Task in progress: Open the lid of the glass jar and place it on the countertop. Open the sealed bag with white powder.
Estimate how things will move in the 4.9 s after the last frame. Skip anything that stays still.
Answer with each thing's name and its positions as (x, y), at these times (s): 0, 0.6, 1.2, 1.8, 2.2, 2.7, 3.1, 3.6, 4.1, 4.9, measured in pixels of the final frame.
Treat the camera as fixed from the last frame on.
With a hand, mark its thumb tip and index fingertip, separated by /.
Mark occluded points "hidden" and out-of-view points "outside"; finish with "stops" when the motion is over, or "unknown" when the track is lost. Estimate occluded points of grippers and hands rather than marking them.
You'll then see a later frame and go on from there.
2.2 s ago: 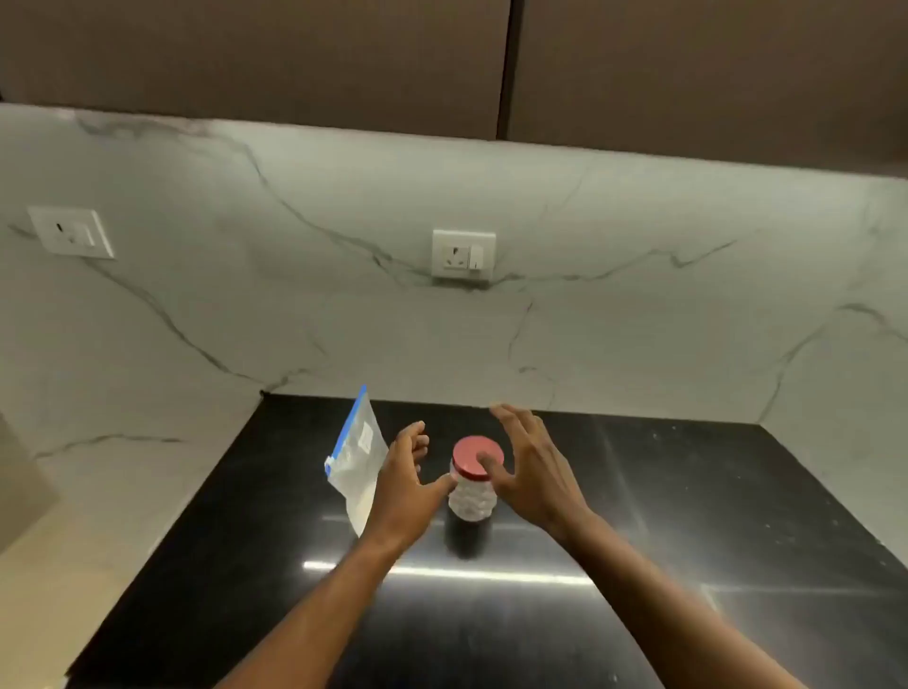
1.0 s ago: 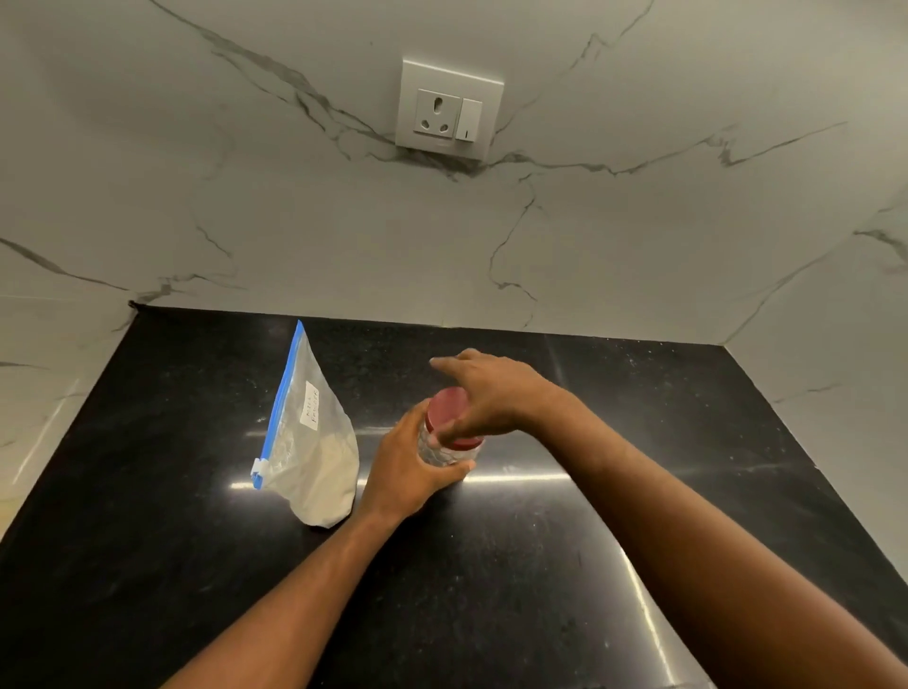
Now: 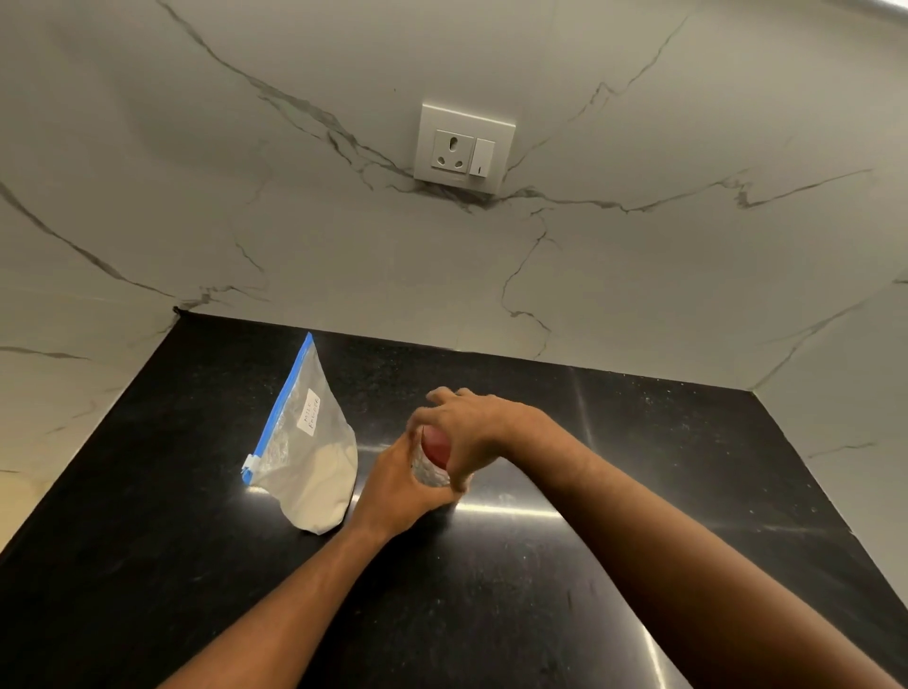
red jar lid: (438, 445) (501, 412) (505, 515) (485, 532) stops
clear plastic bag with blue zipper: (305, 442) (305, 442) (305, 442) (305, 442) (311, 464) (305, 455) (308, 452) (315, 448) (313, 454) (314, 461)
left hand: (467, 485)/(434, 423) (470, 486)/(442, 424) (459, 540)/(421, 479) (331, 526)/(319, 518) (253, 480)/(244, 464) (241, 481)/(239, 472) (250, 455)/(236, 431) (280, 403)/(284, 405) (279, 404)/(291, 404) (278, 449)/(287, 427)
right hand: (446, 479)/(411, 416) (474, 444)/(495, 394) (482, 541)/(534, 482) (349, 475)/(351, 421) (270, 458)/(237, 452) (272, 436)/(254, 425) (302, 407)/(275, 385) (310, 379)/(290, 368) (295, 379)/(305, 390) (299, 420)/(287, 429)

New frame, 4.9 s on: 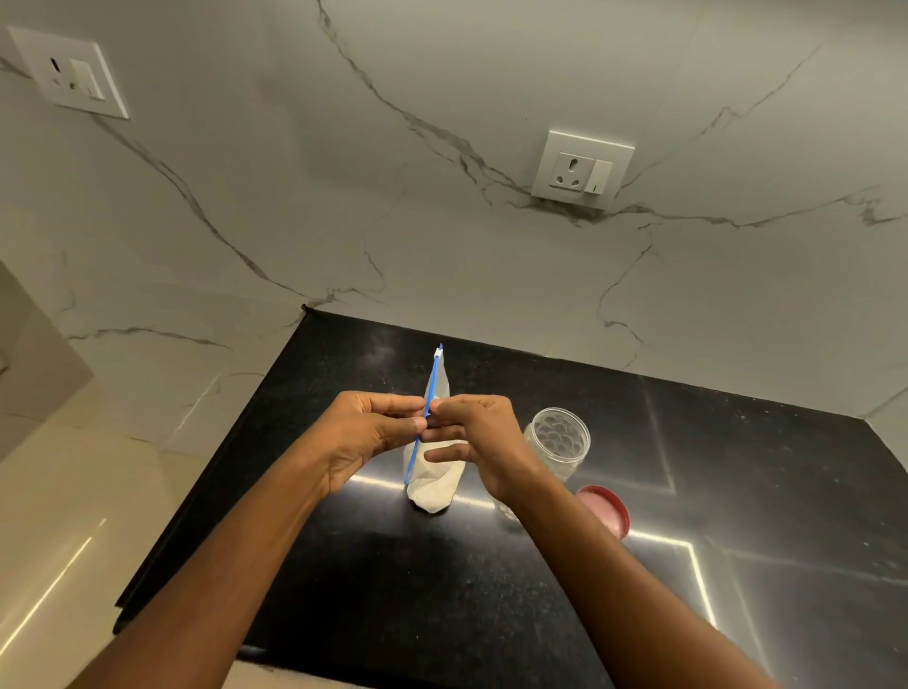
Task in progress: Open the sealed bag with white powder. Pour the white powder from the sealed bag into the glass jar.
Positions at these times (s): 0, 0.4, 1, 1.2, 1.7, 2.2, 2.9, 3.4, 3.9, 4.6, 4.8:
clear plastic bag with blue zipper: (434, 443) (435, 447) (433, 442) (431, 438) (434, 437) (433, 443) (482, 382) (614, 381) (669, 424) (664, 430) (658, 424)
left hand: (421, 425)/(428, 408) (419, 425)/(427, 407) (416, 403)/(421, 406) (398, 394)/(401, 398) (422, 387)/(424, 341) (467, 376)/(457, 400) (537, 325)/(536, 330) (653, 307)/(652, 312) (627, 361)/(631, 365) (595, 378)/(596, 380) (587, 375)/(589, 379)
right hand: (437, 403)/(425, 410) (432, 397)/(422, 412) (435, 398)/(422, 414) (461, 394)/(449, 410) (458, 401)/(463, 411) (459, 406)/(454, 415) (535, 414)/(532, 404) (719, 430)/(705, 426) (792, 434)/(780, 429) (777, 412)/(769, 411) (771, 401)/(765, 400)

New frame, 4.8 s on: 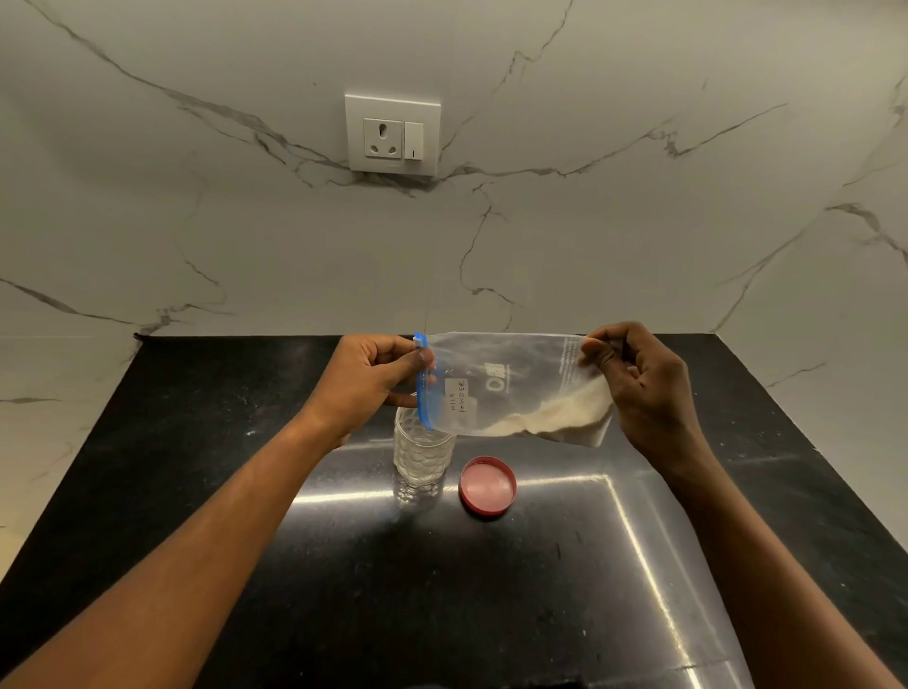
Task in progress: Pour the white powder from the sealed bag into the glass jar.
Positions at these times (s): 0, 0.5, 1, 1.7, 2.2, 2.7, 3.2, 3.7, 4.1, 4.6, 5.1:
clear plastic bag with blue zipper: (514, 386) (495, 380) (488, 371) (478, 369) (475, 374) (474, 381) (473, 383) (474, 380) (477, 380) (470, 374) (467, 379)
left hand: (424, 356)/(431, 358) (401, 359)/(410, 359) (394, 359)/(405, 361) (385, 362)/(396, 361) (383, 364)/(394, 362) (384, 367)/(394, 364) (384, 366)/(392, 361) (386, 369)/(394, 364) (387, 372)/(397, 370) (387, 373)/(394, 370) (381, 375)/(390, 372)
right hand: (592, 345)/(587, 345) (564, 329)/(560, 328) (551, 314)/(547, 317) (532, 308)/(528, 307) (513, 312)/(511, 313) (502, 320)/(501, 319) (498, 320)/(491, 321) (501, 319)/(497, 320) (495, 314)/(493, 318) (490, 310)/(489, 313) (490, 321)/(489, 322)

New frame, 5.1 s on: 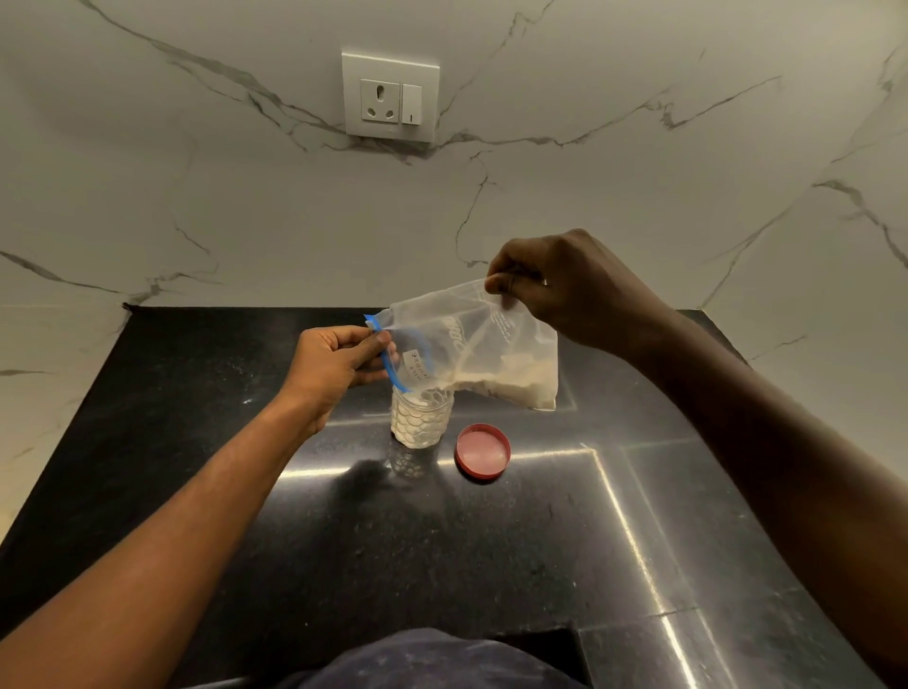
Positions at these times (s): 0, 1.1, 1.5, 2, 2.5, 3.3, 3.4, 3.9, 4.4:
clear plastic bag with blue zipper: (467, 342) (471, 349) (483, 355) (484, 361) (459, 341) (436, 323) (435, 322) (444, 314) (443, 318)
left hand: (381, 340)/(389, 337) (429, 318)/(418, 268) (471, 313)/(473, 309) (487, 318)/(491, 315) (375, 325)/(384, 325) (352, 328)/(362, 323) (351, 328)/(361, 322) (358, 333)/(369, 330) (356, 339)/(369, 336)
right hand: (492, 281)/(491, 283) (489, 291)/(490, 302) (520, 304)/(521, 308) (543, 351)/(526, 354) (530, 310)/(524, 314) (478, 283)/(498, 288) (478, 281)/(495, 286) (484, 263)/(504, 294) (487, 266)/(503, 298)

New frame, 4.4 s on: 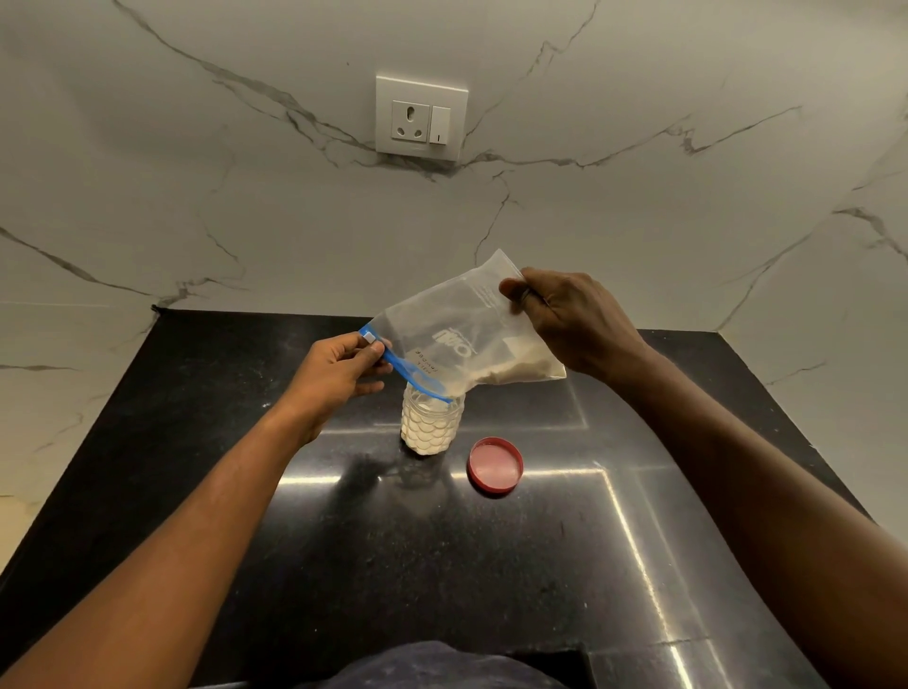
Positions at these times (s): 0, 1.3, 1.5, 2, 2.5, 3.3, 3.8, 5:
clear plastic bag with blue zipper: (464, 330) (461, 332) (459, 333) (459, 332) (456, 333) (454, 326) (434, 321) (443, 336)
left hand: (377, 347)/(390, 345) (376, 347)/(387, 345) (375, 349)/(387, 347) (374, 349)/(386, 347) (373, 354)/(385, 351) (372, 353)/(384, 351) (382, 367)/(378, 349) (394, 384)/(382, 354)
right hand: (510, 281)/(524, 313) (494, 278)/(515, 291) (488, 276)/(520, 295) (523, 364)/(535, 323) (528, 361)/(552, 323) (515, 348)/(536, 306) (484, 310)/(488, 305) (490, 367)/(498, 336)

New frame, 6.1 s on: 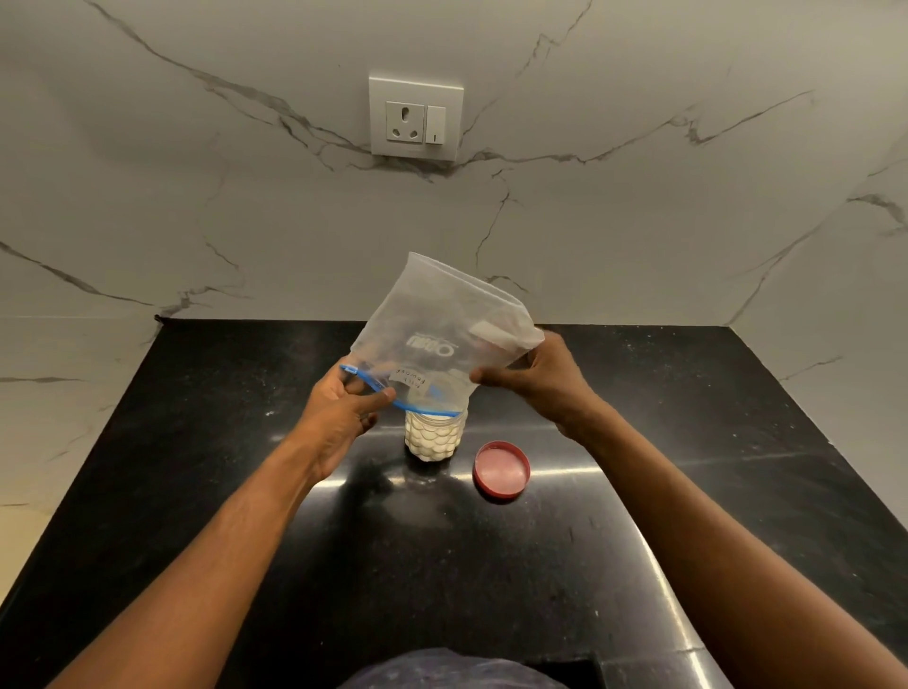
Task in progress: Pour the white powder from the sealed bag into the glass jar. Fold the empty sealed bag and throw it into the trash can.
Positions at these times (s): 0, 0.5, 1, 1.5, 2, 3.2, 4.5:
clear plastic bag with blue zipper: (441, 337) (445, 336) (445, 365) (458, 320) (468, 329) (476, 317) (381, 492)
left hand: (393, 397)/(383, 366) (405, 397)/(396, 360) (404, 397)/(391, 356) (403, 389)/(392, 354) (413, 381)/(405, 350) (395, 331)/(385, 316) (402, 399)/(406, 389)
right hand: (475, 373)/(481, 335) (460, 380)/(472, 340) (468, 377)/(466, 357) (481, 368)/(480, 360) (512, 342)/(510, 339) (528, 325)/(531, 315) (420, 413)/(415, 397)

